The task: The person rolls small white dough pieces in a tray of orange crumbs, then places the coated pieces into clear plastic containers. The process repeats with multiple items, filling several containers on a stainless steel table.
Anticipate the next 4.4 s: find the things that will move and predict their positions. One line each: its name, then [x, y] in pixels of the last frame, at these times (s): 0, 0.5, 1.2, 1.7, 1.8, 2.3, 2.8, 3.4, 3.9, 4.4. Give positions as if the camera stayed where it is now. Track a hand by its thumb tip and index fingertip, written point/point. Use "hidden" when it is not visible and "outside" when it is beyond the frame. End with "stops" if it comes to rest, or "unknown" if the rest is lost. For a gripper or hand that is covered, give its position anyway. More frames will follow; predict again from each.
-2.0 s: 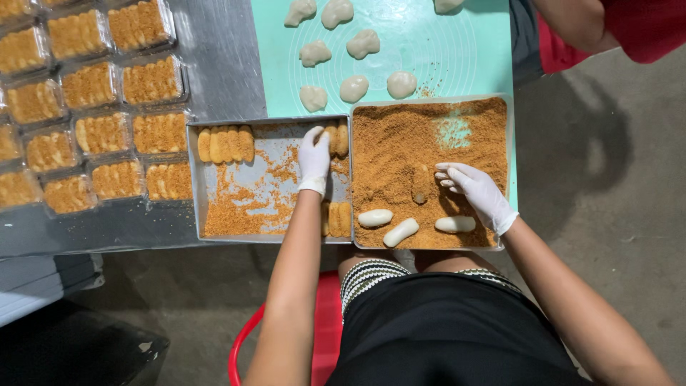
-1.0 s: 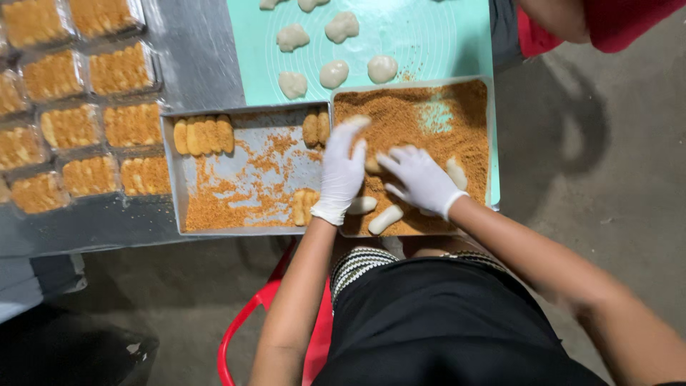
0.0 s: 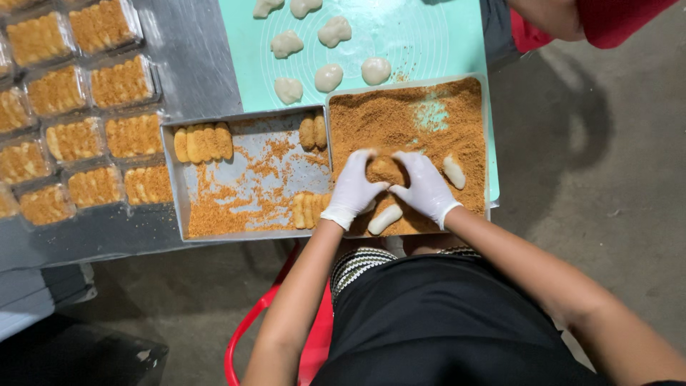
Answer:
crumb-coated dough piece: [384, 169] [390, 170] [389, 150] [328, 159] [283, 146] [291, 129] [299, 125] [303, 135] stops
oblong dough piece: [453, 172] [453, 172] [453, 172] [453, 172] [453, 172] [453, 172] [453, 161] [421, 157] [436, 170] [424, 169]
left hand: [384, 183]/[375, 153] [382, 178]/[385, 155] [380, 137]/[405, 134] [328, 148]/[326, 133] [297, 142]/[293, 131] [299, 131]/[282, 123] [298, 119]/[284, 112] [385, 143]/[381, 125] [422, 170]/[435, 160] [403, 159]/[400, 148]
right hand: [392, 187]/[391, 160] [394, 184]/[391, 158] [390, 148]/[393, 125] [461, 134]/[444, 128] [467, 140]/[447, 135] [474, 137]/[463, 128] [450, 176]/[454, 150] [442, 131]/[436, 119] [450, 170]/[442, 158] [448, 177]/[444, 163]

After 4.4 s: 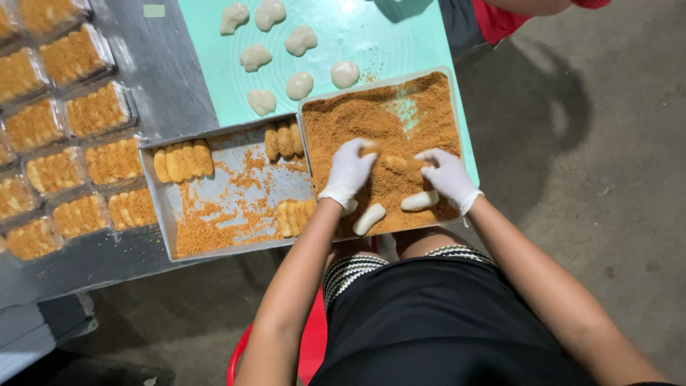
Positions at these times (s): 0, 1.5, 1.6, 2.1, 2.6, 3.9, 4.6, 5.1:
oblong dough piece: [397, 164] [382, 157] [378, 154] [383, 164] [242, 152] [258, 154] stops
oblong dough piece: [419, 200] [419, 200] [419, 200] [419, 200] [419, 200] [374, 163] [362, 168] [361, 169]
left hand: [376, 157]/[372, 146] [373, 164]/[373, 141] [372, 162]/[372, 143] [383, 170]/[388, 159] [257, 149]/[245, 138] [344, 148]/[344, 133] [353, 186]/[348, 171] [362, 178]/[358, 157]
right hand: [421, 170]/[417, 156] [388, 171]/[389, 154] [387, 163]/[385, 147] [428, 156]/[421, 145] [432, 161]/[425, 152] [378, 176]/[368, 161] [386, 188]/[386, 185] [368, 185]/[361, 157]

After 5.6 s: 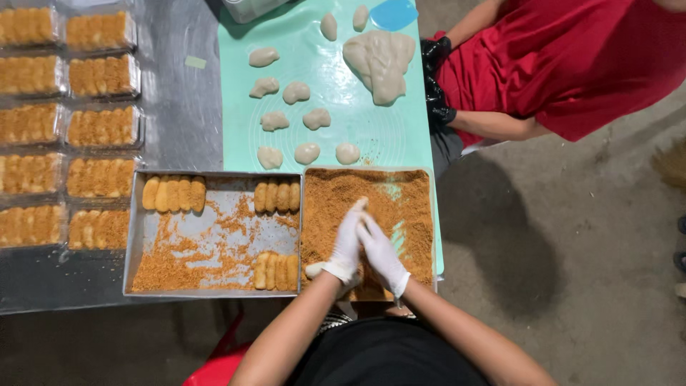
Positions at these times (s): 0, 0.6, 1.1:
left hand: [356, 213]/[366, 205] [341, 217]/[366, 216] [338, 209]/[365, 211]
right hand: [362, 227]/[358, 216] [354, 236]/[351, 215] [427, 198]/[401, 196]

